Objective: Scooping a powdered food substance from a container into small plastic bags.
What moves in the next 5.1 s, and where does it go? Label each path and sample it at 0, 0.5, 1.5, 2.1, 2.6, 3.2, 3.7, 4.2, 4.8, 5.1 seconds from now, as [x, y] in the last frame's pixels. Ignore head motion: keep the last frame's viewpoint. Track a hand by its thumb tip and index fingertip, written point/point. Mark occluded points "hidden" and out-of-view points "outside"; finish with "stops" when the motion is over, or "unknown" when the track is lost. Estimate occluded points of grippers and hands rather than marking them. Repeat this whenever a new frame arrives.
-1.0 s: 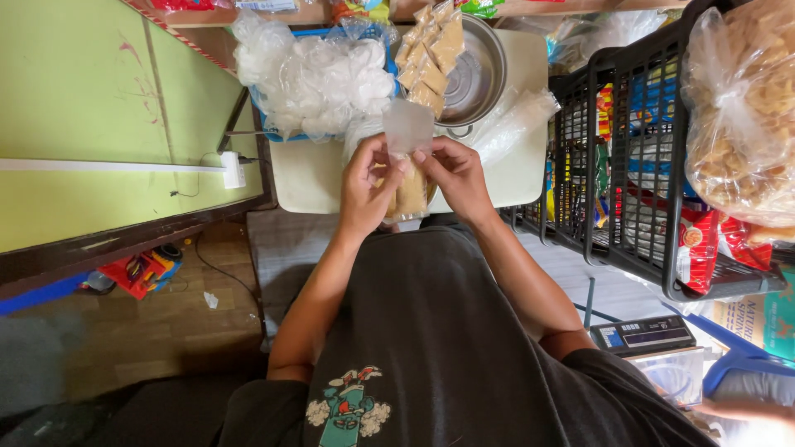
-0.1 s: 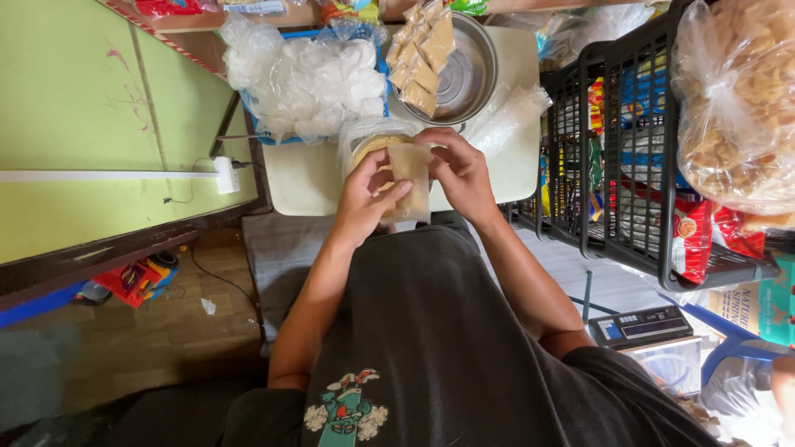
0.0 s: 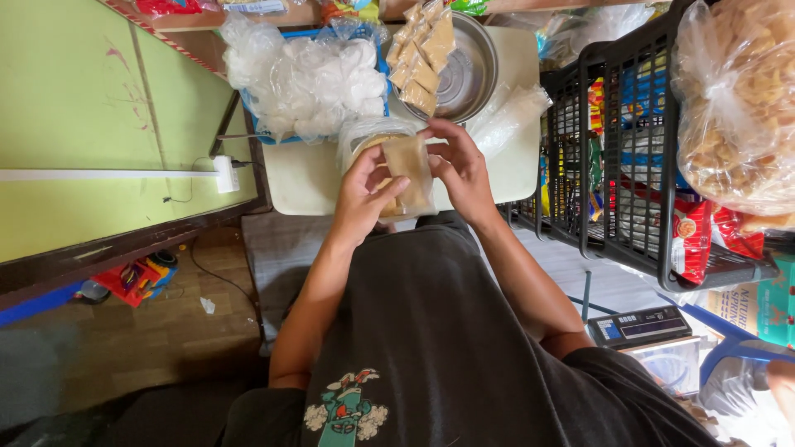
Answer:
small plastic bag filled with tan powder: [407, 174] [404, 153] [435, 143] [460, 55] [457, 29] [445, 40] stops
empty narrow clear plastic bag: hidden hidden hidden hidden hidden hidden hidden [525, 107] [419, 152] [382, 159]
left hand: [409, 183]/[401, 149] [402, 179]/[381, 139] [438, 142]/[441, 124] [477, 40]/[476, 23] outside [513, 125]/[511, 110] [502, 137]/[499, 127] [519, 129]/[521, 123] [436, 158]/[432, 124] [386, 157]/[398, 149]
right hand: [431, 160]/[430, 125] [417, 182]/[415, 159] [462, 139]/[460, 119] [562, 97]/[554, 91] [573, 103]/[561, 103] [565, 112]/[556, 128] [551, 132]/[544, 131] [538, 128]/[544, 98] [431, 142]/[417, 150] [411, 163]/[422, 136]

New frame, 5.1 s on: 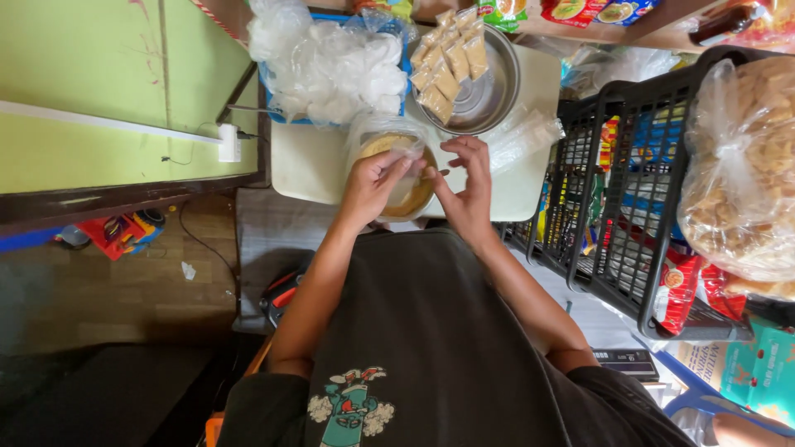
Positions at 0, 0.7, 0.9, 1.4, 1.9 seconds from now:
empty narrow clear plastic bag: [400, 161] [381, 182] [377, 188] [379, 179] [383, 173]
left hand: [405, 160]/[417, 154] [384, 193]/[381, 180] [378, 199]/[374, 182] [399, 197]/[380, 149] [396, 181]/[386, 153]
right hand: [429, 171]/[444, 148] [401, 191]/[406, 172] [411, 182]/[419, 174] [399, 168]/[408, 162] [392, 180]/[397, 164]

